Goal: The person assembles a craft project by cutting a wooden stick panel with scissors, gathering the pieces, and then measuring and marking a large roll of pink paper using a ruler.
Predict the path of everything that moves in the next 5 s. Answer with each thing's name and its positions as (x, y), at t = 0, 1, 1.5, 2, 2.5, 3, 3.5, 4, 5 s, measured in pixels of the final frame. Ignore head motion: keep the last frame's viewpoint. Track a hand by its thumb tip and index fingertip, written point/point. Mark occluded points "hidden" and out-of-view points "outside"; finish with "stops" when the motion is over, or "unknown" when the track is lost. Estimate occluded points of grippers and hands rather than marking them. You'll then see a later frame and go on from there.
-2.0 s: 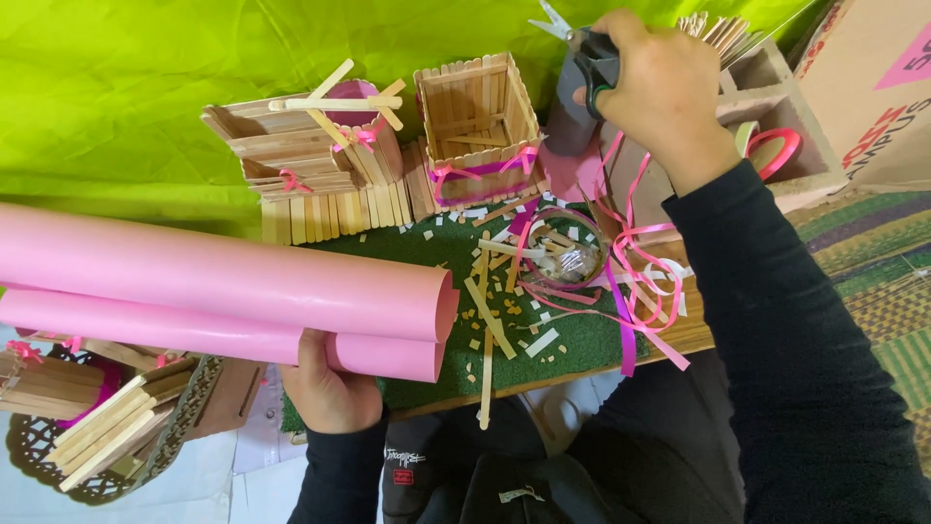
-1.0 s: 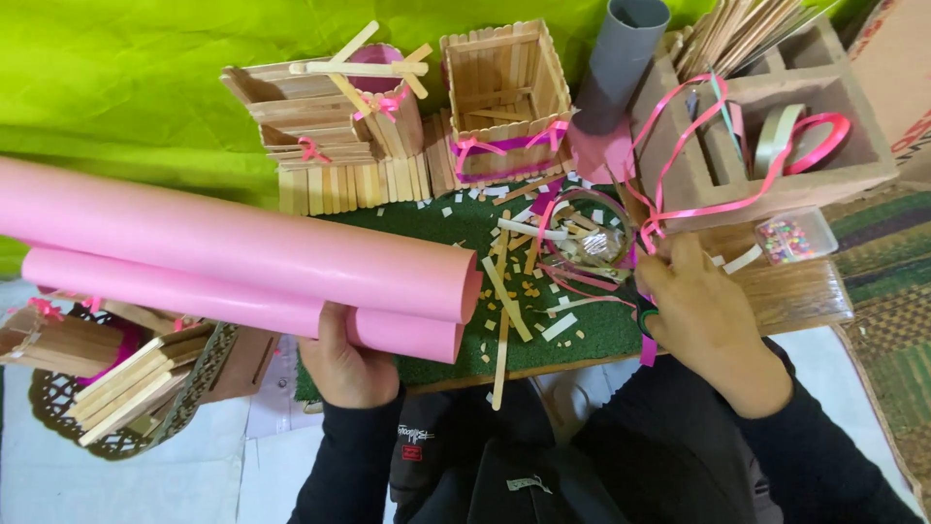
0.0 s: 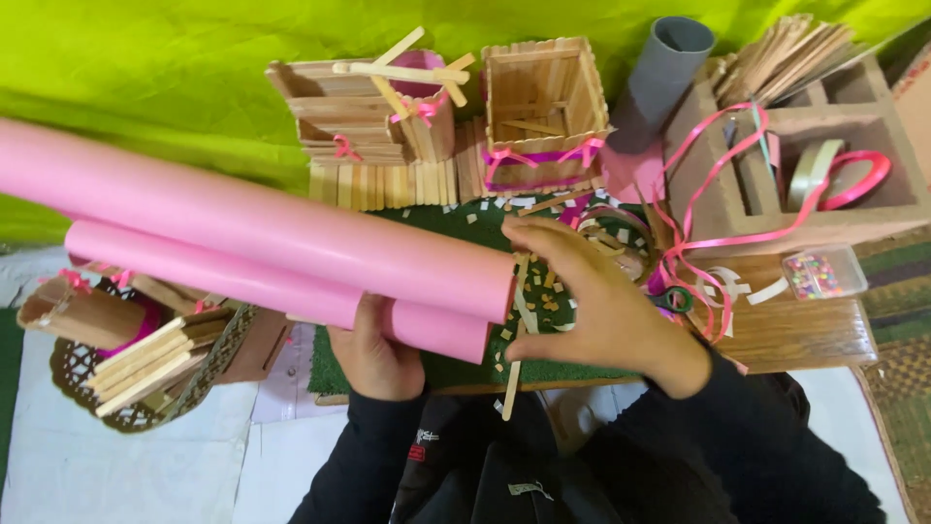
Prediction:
large roll of pink paper: (276, 245) (313, 272) (312, 271) (362, 263) (394, 256) (395, 255) (379, 261) (389, 243) (360, 239)
left hand: (372, 279)/(338, 269) (425, 347)/(398, 313) (444, 340)/(404, 305) (459, 346)/(388, 312) (483, 354)/(464, 318) (551, 392)/(525, 356) (494, 424)/(484, 409) (495, 412)/(497, 410) (473, 357)/(514, 248)
right hand: (505, 348)/(510, 228) (525, 292)/(548, 226) (511, 307)/(486, 312) (532, 280)/(532, 224) (554, 241)/(553, 198) (567, 227)/(562, 195) (579, 229)/(581, 203) (594, 164)/(591, 157) (615, 222)/(590, 190)

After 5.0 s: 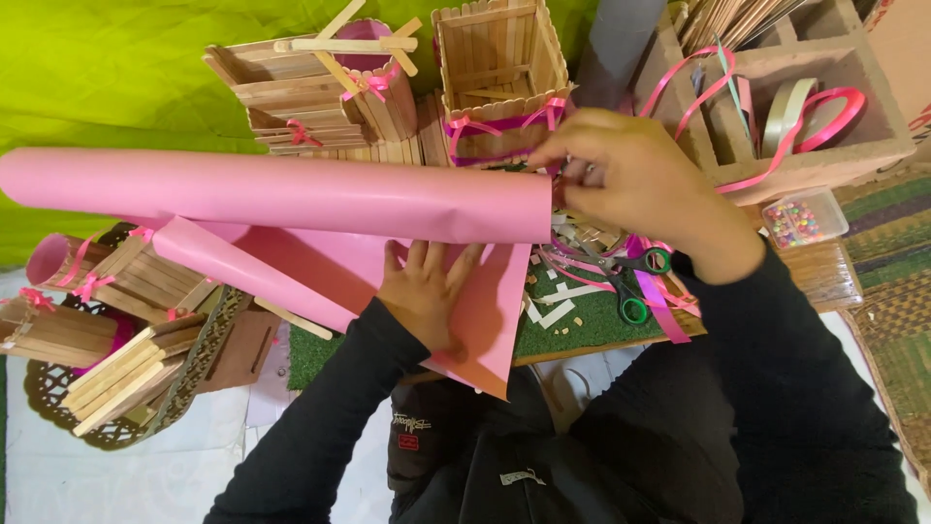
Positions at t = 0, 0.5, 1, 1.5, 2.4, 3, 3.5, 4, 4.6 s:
metal ruler: hidden hidden hidden hidden hidden hidden (685, 319) (541, 327) (478, 313)
left hand: (452, 346)/(480, 232) (455, 364)/(466, 249) (454, 368)/(459, 255) (453, 360)/(457, 257) (452, 368)/(466, 251) (450, 364)/(474, 236) (454, 364)/(467, 249) (471, 349)/(464, 261) (459, 325)/(460, 280)
right hand: (571, 195)/(540, 164) (691, 491)/(647, 494) (643, 425)/(672, 398) (875, 159)/(886, 143) outside unknown

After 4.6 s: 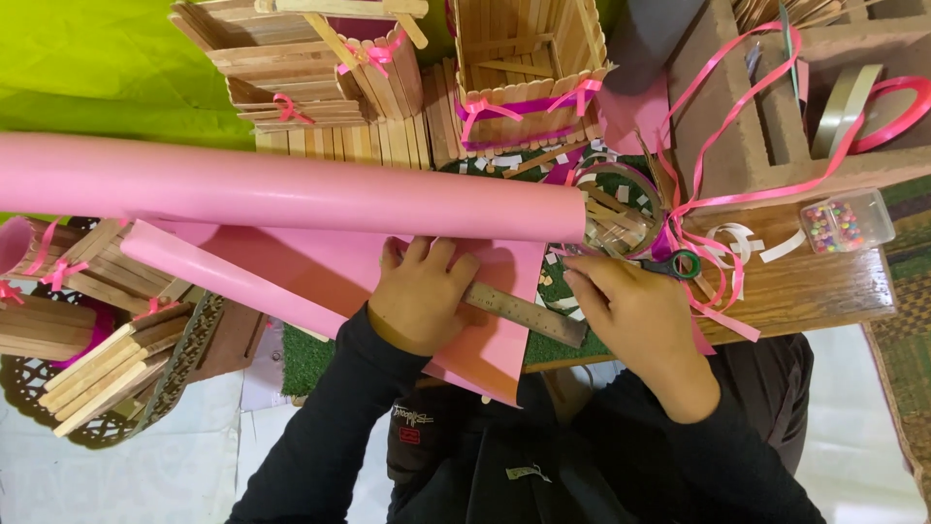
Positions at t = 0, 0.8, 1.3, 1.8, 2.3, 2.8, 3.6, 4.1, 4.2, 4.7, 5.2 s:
large roll of pink paper: (320, 233) (325, 209) (311, 230) (303, 248) (311, 253) (352, 243) (339, 235) (347, 234) stops
metal ruler: (492, 300) (486, 295) (478, 270) (486, 278) hidden hidden (460, 247) (461, 259) stops
left hand: (470, 312)/(473, 264) (485, 316)/(479, 266) (453, 264)/(468, 237) (459, 318)/(454, 258) (440, 375)/(443, 357) (469, 425)/(461, 400) (474, 370)/(481, 260) (472, 381)/(479, 274) (470, 384)/(479, 276) (469, 390)/(478, 283) (474, 384)/(485, 276)
right hand: (569, 277)/(567, 266) (568, 197)/(564, 180) (537, 277)/(538, 247) (543, 281)/(546, 268) (550, 275)/(555, 259) (570, 236)/(562, 221) (551, 258)/(541, 245) (592, 252)/(576, 225) (596, 272)/(579, 224) (594, 222)/(601, 220) (604, 237)/(606, 239)

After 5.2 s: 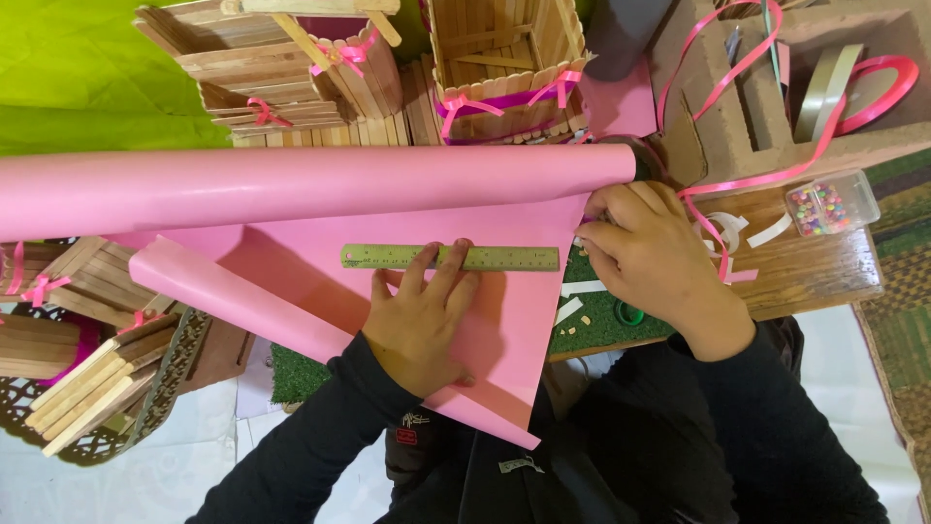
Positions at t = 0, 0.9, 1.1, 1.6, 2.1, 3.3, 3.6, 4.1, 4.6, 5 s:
metal ruler: (449, 258) (466, 271) (465, 272) (462, 269) (458, 262) (454, 260) stops
left hand: (465, 385)/(472, 277) (461, 383)/(485, 280) (461, 385)/(486, 282) (480, 377)/(489, 274) (482, 367)/(482, 267) (482, 362)/(480, 269) (486, 359)/(479, 266) (485, 359)/(479, 263) (486, 357)/(493, 270) (484, 358)/(493, 271)
right hand: (587, 234)/(588, 237) (576, 234)/(564, 232) (578, 239)/(562, 233) (569, 247)/(560, 235) (571, 245)/(560, 233) (572, 251)/(559, 235) (571, 253)/(558, 235) (570, 251)/(559, 235) (568, 253)/(559, 244) (571, 255)/(560, 248)

